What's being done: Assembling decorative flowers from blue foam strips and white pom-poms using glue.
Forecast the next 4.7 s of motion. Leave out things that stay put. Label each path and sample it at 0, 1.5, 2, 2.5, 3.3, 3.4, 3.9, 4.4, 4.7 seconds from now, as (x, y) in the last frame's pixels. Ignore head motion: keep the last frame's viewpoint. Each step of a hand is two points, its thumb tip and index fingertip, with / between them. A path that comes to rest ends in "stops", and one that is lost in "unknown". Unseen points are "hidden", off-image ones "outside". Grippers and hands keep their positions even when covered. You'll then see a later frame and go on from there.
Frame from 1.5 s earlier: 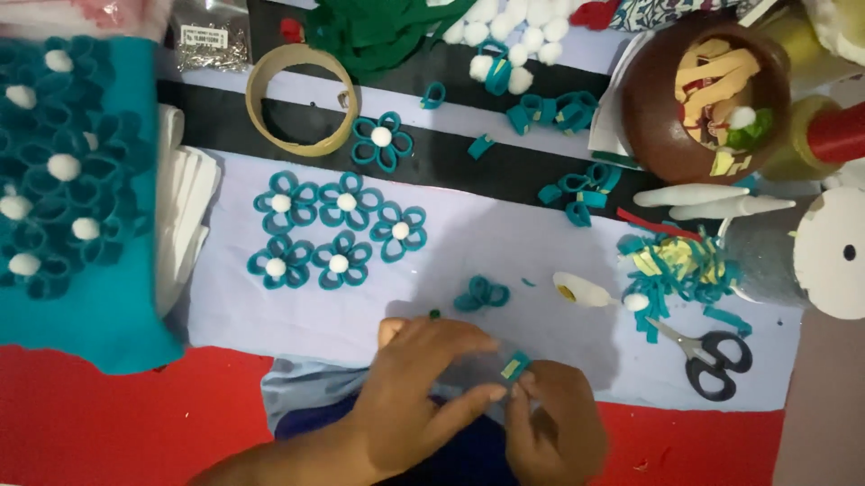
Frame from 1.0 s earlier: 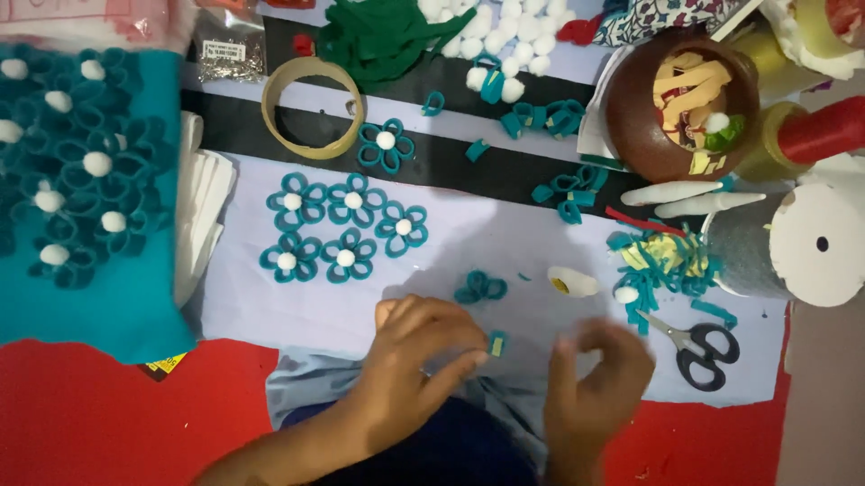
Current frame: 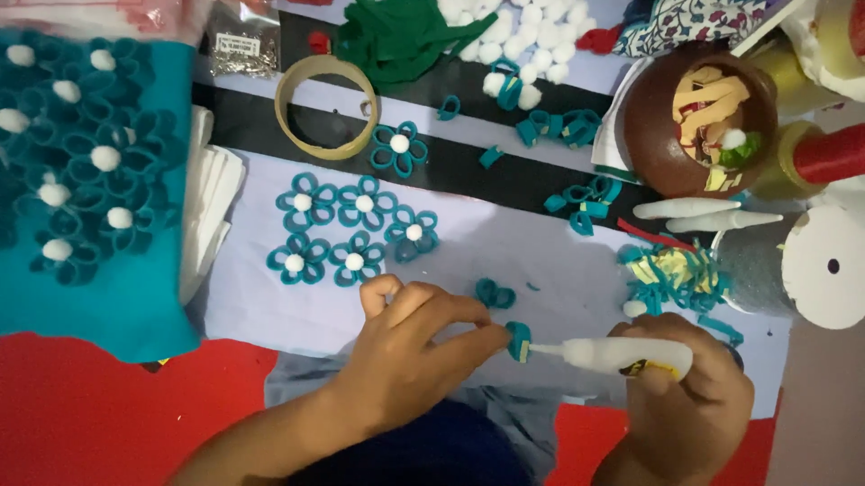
white glue bottle with yellow label: (624, 356) (615, 349) (621, 360) (617, 353) (608, 337) (614, 325) (645, 315) (598, 293) (598, 293)
right hand: (637, 375)/(643, 334) (629, 368)/(633, 331) (634, 379)/(637, 339) (627, 368)/(632, 330) (630, 361)/(604, 322) (624, 349)/(599, 321) (624, 330)/(631, 299) (574, 322)/(622, 301) (527, 383)/(548, 364)

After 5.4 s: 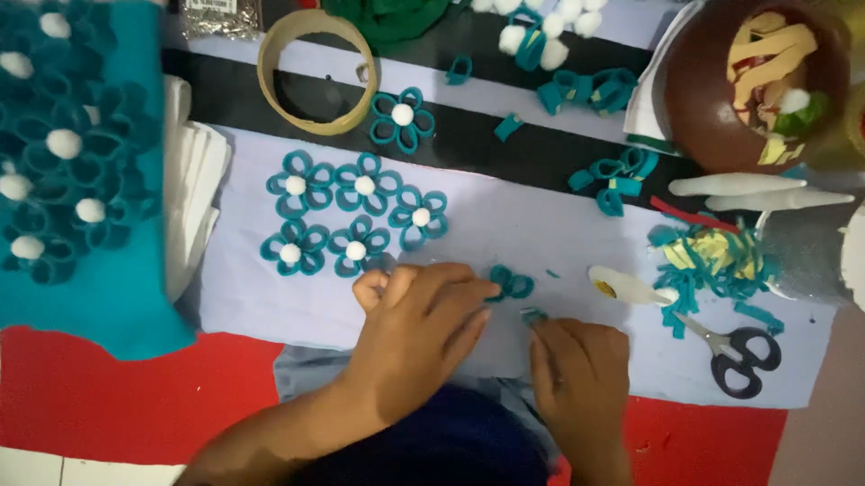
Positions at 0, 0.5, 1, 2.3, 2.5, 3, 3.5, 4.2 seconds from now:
single teal foam petal loop: (532, 317) (520, 309) (520, 306) (525, 302) (523, 304) (524, 303) (518, 298) (523, 307)
left hand: (481, 319)/(494, 288) (499, 316)/(508, 276) (503, 317)/(510, 275) (502, 307)/(506, 264) stops
right hand: (533, 342)/(537, 327) (520, 338)/(524, 319) (518, 337)/(524, 317) (524, 335)/(530, 320) (518, 334)/(539, 312) (529, 325)/(545, 301) (525, 318)/(532, 293) (754, 372)/(772, 349)

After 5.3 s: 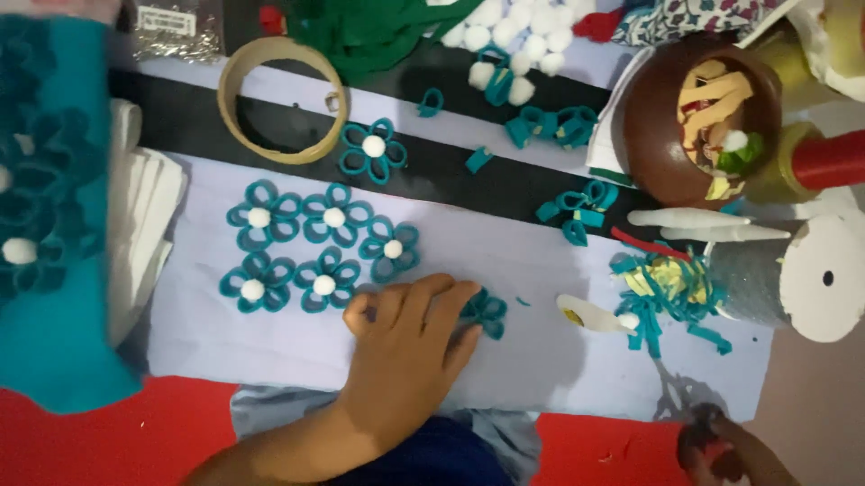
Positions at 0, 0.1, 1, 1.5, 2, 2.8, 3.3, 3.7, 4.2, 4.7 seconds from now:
black-handled scissors: (692, 421) (685, 433) (585, 380) (581, 371) (577, 366) (574, 364) (571, 361) (582, 365) (571, 360) (567, 358)
left hand: (476, 333)/(470, 283) (472, 332)/(468, 281) (473, 333)/(470, 289) (480, 336)/(472, 291) (477, 332)/(473, 288) (478, 332)/(476, 294) (470, 332)/(485, 309) (471, 334)/(488, 309) (475, 330)/(483, 305) (477, 331)/(479, 294)
right hand: (697, 444)/(693, 427) (707, 427)/(682, 425) (601, 421)/(617, 387) (598, 415)/(630, 387) (600, 419)/(622, 380) (595, 405)/(617, 374) (597, 406)/(618, 369) (606, 408)/(633, 372) (604, 405)/(616, 369) (594, 392)/(613, 362)

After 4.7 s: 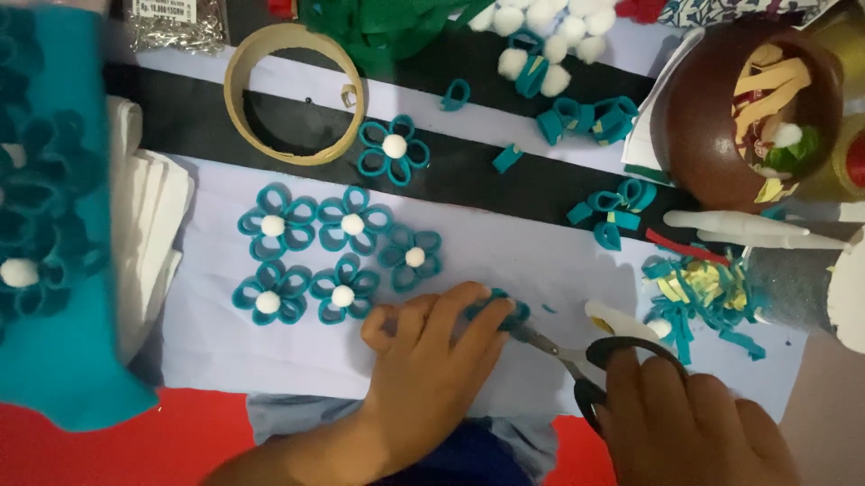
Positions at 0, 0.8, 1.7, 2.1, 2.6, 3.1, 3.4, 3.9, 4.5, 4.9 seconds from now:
black-handled scissors: (591, 366) (653, 379) (713, 330) (709, 339) stops
partly assembled teal foam flower: (501, 308) (509, 312) (493, 318) (492, 323) (492, 324) (489, 324) (487, 325) (489, 326) (493, 327) (483, 328)
left hand: (497, 337)/(501, 299) (505, 351)/(507, 307) (495, 366)/(495, 324) (481, 371)/(480, 328) (490, 362)/(486, 325) (487, 363)/(484, 326) (484, 372)/(481, 327) (467, 360)/(490, 328) (473, 349)/(504, 319) (459, 351)/(492, 325)
right hand: (618, 401)/(640, 371) (667, 400)/(699, 336) (696, 371)/(728, 353) (522, 373)/(544, 341) (507, 353)/(520, 335) (499, 347)/(511, 324) (509, 352)/(520, 330) (517, 352)/(526, 334) (508, 349)/(517, 328) (526, 364)/(535, 346)

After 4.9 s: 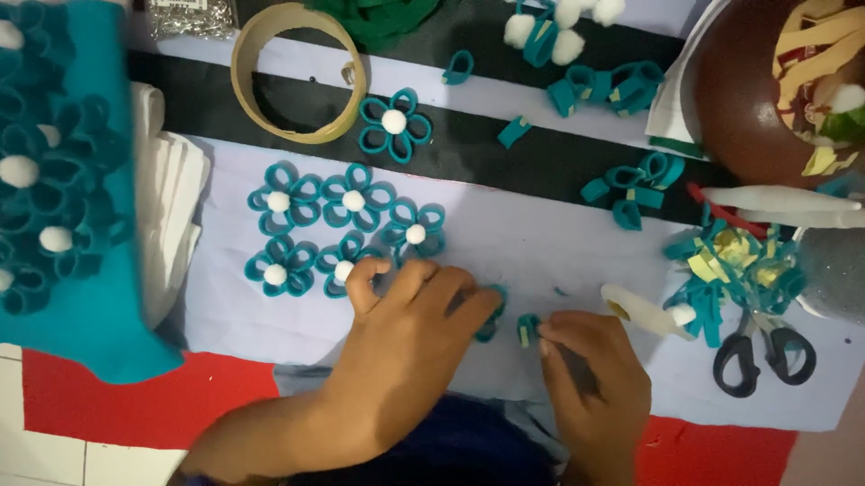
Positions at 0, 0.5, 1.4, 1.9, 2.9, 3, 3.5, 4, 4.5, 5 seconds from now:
white glue bottle with yellow label: (639, 311) (639, 311) (670, 349) (630, 342) (626, 351) (627, 353) (629, 364) (632, 370) (648, 378) (656, 388)
single teal foam petal loop: (528, 329) (529, 327) (529, 327) (529, 327) (529, 327) (529, 327) (529, 327) (534, 337) (538, 343) (578, 385)
partly assembled teal foam flower: (492, 311) (487, 323) (477, 347) (493, 312) (512, 300) (515, 301) (503, 312) stops
left hand: (460, 330)/(496, 306) (468, 322)/(482, 306) (465, 347)/(478, 327) (466, 319)/(495, 298) (480, 296)/(506, 274) (483, 298)/(507, 275) (504, 354)/(504, 346) (505, 367)/(530, 345) (512, 356)/(528, 331) (554, 386)/(557, 382)
right hand: (538, 351)/(548, 333) (543, 365)/(565, 343) (625, 338)/(650, 325) (607, 357)/(617, 335) (615, 372)/(634, 339) (617, 373)/(633, 340) (611, 379)/(631, 353) (615, 386)/(629, 360) (641, 395)/(656, 364) (645, 406)/(658, 376)

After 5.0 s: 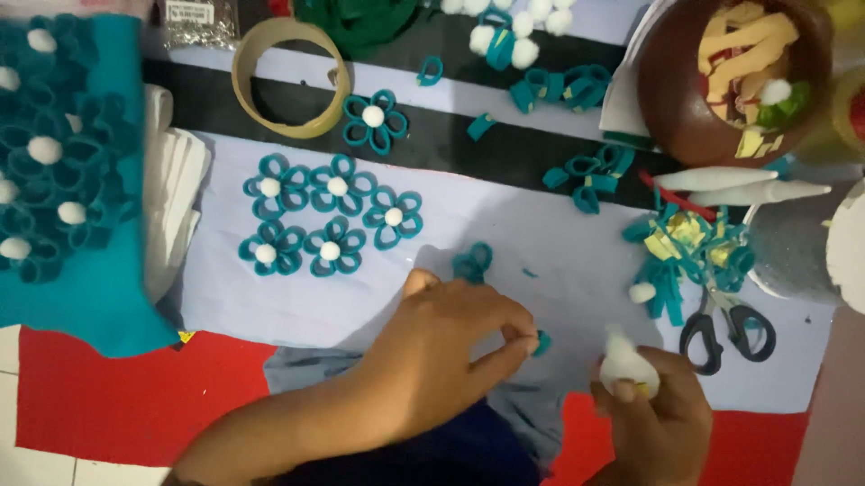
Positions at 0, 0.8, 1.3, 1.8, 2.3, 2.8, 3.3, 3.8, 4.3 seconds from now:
white glue bottle with yellow label: (627, 367) (636, 339) (653, 352) (660, 351) (631, 367) (624, 359) (624, 360) (624, 370) (624, 373)
single teal foam petal loop: (541, 343) (527, 273) (520, 233) (532, 259) (521, 310) stops
left hand: (519, 345)/(523, 342) (525, 255)/(508, 257) (507, 215)/(520, 204) (509, 250)/(521, 238) (496, 317)/(509, 296) stops
right hand: (619, 387)/(630, 359) (648, 354)/(643, 324) (676, 363)/(663, 337) (672, 359)/(673, 334) (648, 386)/(655, 367) (645, 372)/(654, 361) (649, 374)/(656, 360) (647, 388)/(648, 373) (634, 399)/(646, 370)

